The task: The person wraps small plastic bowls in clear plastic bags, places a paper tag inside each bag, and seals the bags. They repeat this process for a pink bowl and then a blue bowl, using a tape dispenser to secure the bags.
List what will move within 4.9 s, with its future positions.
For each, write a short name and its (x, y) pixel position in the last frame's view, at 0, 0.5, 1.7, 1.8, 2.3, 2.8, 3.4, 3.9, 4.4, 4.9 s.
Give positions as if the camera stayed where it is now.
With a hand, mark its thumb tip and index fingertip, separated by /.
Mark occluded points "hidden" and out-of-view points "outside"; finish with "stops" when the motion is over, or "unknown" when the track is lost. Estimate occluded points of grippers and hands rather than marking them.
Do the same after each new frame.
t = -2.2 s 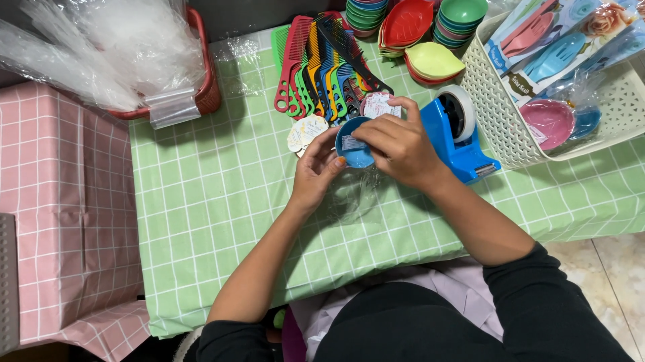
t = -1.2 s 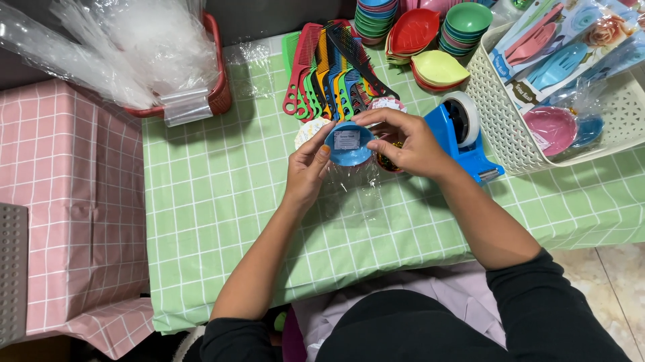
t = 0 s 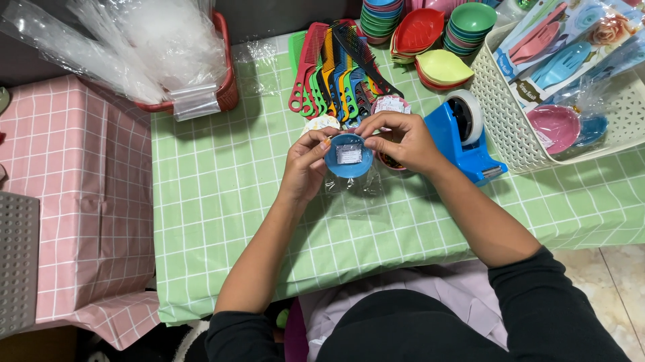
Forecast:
small blue plastic bowl: (349, 156) (349, 164) (336, 187) (336, 186) (346, 178) (351, 173) (349, 168) (343, 163) stops
clear plastic bag: (353, 181) (356, 186) (336, 175) (336, 174) (346, 163) (351, 162) (350, 157) (345, 150) stops
small white paper tag: (349, 154) (349, 165) (333, 184) (333, 184) (342, 176) (347, 171) (346, 166) stops
left hand: (329, 142)/(327, 143) (329, 142)/(327, 143) (329, 138)/(328, 137) (330, 139)/(327, 138) (338, 147)/(329, 120) (343, 145)/(350, 130) (337, 142)/(341, 127) (319, 136)/(318, 119) (337, 150)/(316, 112) (342, 144)/(341, 137)
right hand: (364, 140)/(362, 136) (368, 129)/(364, 135) (332, 179)/(336, 152) (333, 173)/(331, 141) (350, 152)/(347, 119) (372, 128)/(384, 95) (392, 112)/(401, 79) (345, 159)/(343, 135) (344, 161)/(344, 135) (353, 141)/(342, 132)

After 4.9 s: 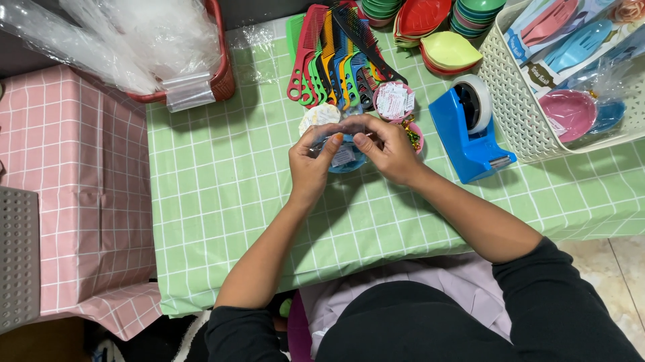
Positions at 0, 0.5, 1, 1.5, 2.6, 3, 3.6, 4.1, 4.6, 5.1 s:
small blue plastic bowl: (344, 155) (346, 158) (348, 168) (346, 173) (356, 175) (364, 177) (356, 169) (367, 170) (366, 162) (367, 174)
clear plastic bag: (343, 144) (346, 148) (348, 156) (345, 161) (352, 165) (356, 164) (349, 155) (356, 153) (357, 153) (362, 163)
small white paper tag: (343, 157) (346, 161) (349, 171) (344, 175) (352, 175) hidden hidden hidden hidden (367, 175)
left hand: (341, 135)/(341, 128) (343, 138)/(339, 133) (347, 141)/(344, 140) (338, 138)/(343, 139) (345, 140)/(344, 144) (344, 141)/(347, 141) (335, 137)/(339, 133) (342, 141)/(340, 136) (342, 142)/(338, 140) (358, 157)/(355, 128)
right hand: (352, 133)/(341, 122) (356, 129)/(340, 133) (355, 134)/(349, 144) (345, 145)/(352, 150) (355, 140)/(355, 146) (356, 137)/(357, 145) (346, 142)/(346, 144) (355, 136)/(358, 146) (345, 154)/(352, 154) (350, 145)/(338, 145)

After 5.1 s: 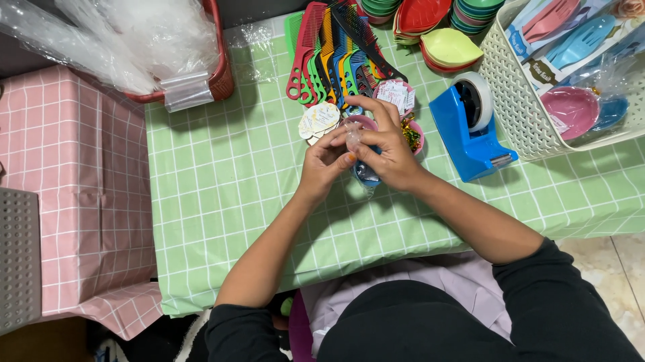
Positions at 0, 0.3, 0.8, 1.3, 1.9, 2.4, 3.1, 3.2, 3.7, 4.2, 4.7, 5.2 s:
small blue plastic bowl: (367, 172) (369, 192) (366, 201) (357, 187) (340, 172) (347, 175) (356, 167) (357, 167) (360, 168) (356, 165) (361, 174) (357, 171)
clear plastic bag: (362, 161) (365, 181) (365, 188) (354, 175) (338, 165) (346, 167) (352, 160) (353, 159) (353, 159) (352, 158) (357, 164) (358, 164)
small white paper tag: (367, 173) (367, 199) (362, 208) (357, 191) (342, 178) (348, 182) (357, 175) (357, 175) (363, 173) (358, 168) (361, 176) (356, 177)
gold twist tie: hidden hidden hidden hidden hidden (389, 127) (362, 132) (351, 140) (347, 144) (344, 145) (350, 158) (353, 152)
left hand: (358, 155)/(354, 125) (355, 174)/(353, 176) (364, 172)/(375, 177) (345, 173)/(359, 171) (326, 148)/(336, 152) (334, 148)/(346, 149) (341, 141)/(351, 138) (339, 142)/(350, 139) (339, 145)/(343, 141) (337, 140)/(337, 133) (349, 152)/(344, 131) (353, 151)/(345, 125)
right hand: (349, 142)/(337, 143) (350, 162)/(338, 162) (350, 168)/(347, 166) (364, 144)/(354, 135) (399, 134)/(398, 127) (397, 129)/(396, 129) (361, 132)/(367, 130) (353, 139)/(360, 138) (349, 143)/(356, 137) (349, 147)/(351, 140) (350, 156)/(355, 140) (353, 155)/(352, 143)

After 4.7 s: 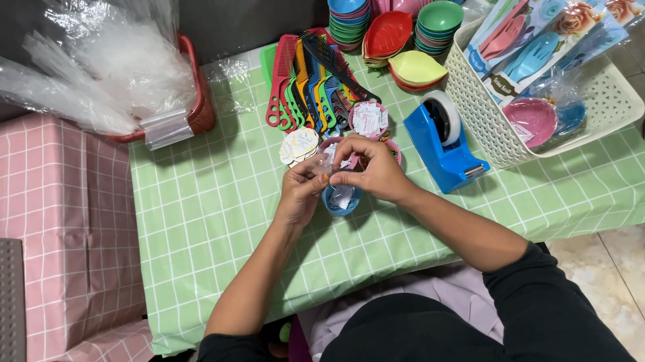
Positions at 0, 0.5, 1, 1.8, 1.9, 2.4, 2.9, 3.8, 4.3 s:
small blue plastic bowl: (342, 196) (337, 194) (333, 187) (338, 184) (339, 184) (329, 181) (336, 194) outside (585, 117)
clear plastic bag: (337, 187) (337, 187) (336, 180) (337, 174) (339, 174) (329, 172) (336, 184) outside (600, 100)
small white paper tag: (342, 198) (337, 199) (335, 196) (333, 190) (335, 191) hidden hidden (620, 126) (567, 130)
gold twist tie: (330, 181) (332, 175) (330, 169) (327, 165) (328, 164) (326, 167) (332, 180) outside (613, 90)
left hand: (329, 175)/(323, 155) (332, 175)/(323, 150) (326, 167)/(326, 163) (325, 168)/(329, 168) (327, 170)/(330, 167) (333, 173)/(322, 159) (341, 176)/(338, 177) (352, 186)/(348, 165) (346, 179)/(347, 165)
right hand: (328, 181)/(332, 164) (332, 179)/(329, 168) (331, 173)/(333, 166) (332, 159)/(334, 148) (333, 157)/(334, 147) (335, 155)/(333, 144) (332, 161)/(333, 163) outside outside

